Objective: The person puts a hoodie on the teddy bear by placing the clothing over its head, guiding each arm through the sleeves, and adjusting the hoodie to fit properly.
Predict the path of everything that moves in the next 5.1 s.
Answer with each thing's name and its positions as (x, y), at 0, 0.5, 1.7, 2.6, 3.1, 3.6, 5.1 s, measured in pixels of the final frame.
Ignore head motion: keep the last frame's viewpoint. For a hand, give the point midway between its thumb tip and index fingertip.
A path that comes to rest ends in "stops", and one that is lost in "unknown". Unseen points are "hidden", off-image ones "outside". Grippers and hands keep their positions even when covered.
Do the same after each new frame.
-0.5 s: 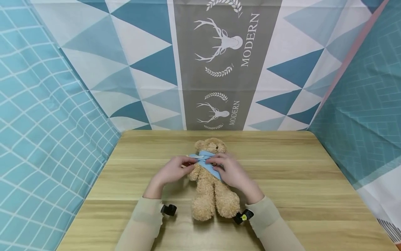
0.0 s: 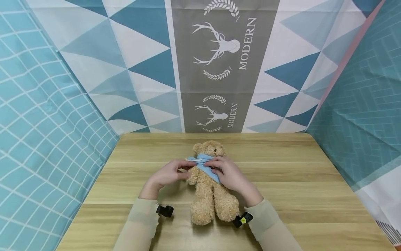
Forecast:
left hand: (190, 170) (193, 175) (188, 177) (186, 176) (188, 170) (182, 169) (173, 168)
right hand: (204, 168) (205, 168) (204, 173) (205, 175) (205, 175) (204, 174) (211, 178)

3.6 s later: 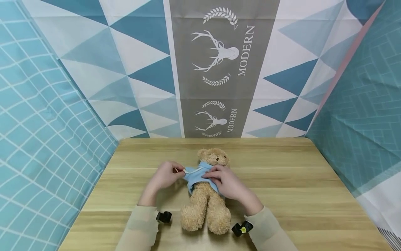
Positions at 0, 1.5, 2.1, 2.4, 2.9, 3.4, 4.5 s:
left hand: (181, 175) (173, 173) (181, 178) (183, 179) (185, 176) stops
right hand: (203, 179) (211, 184) stops

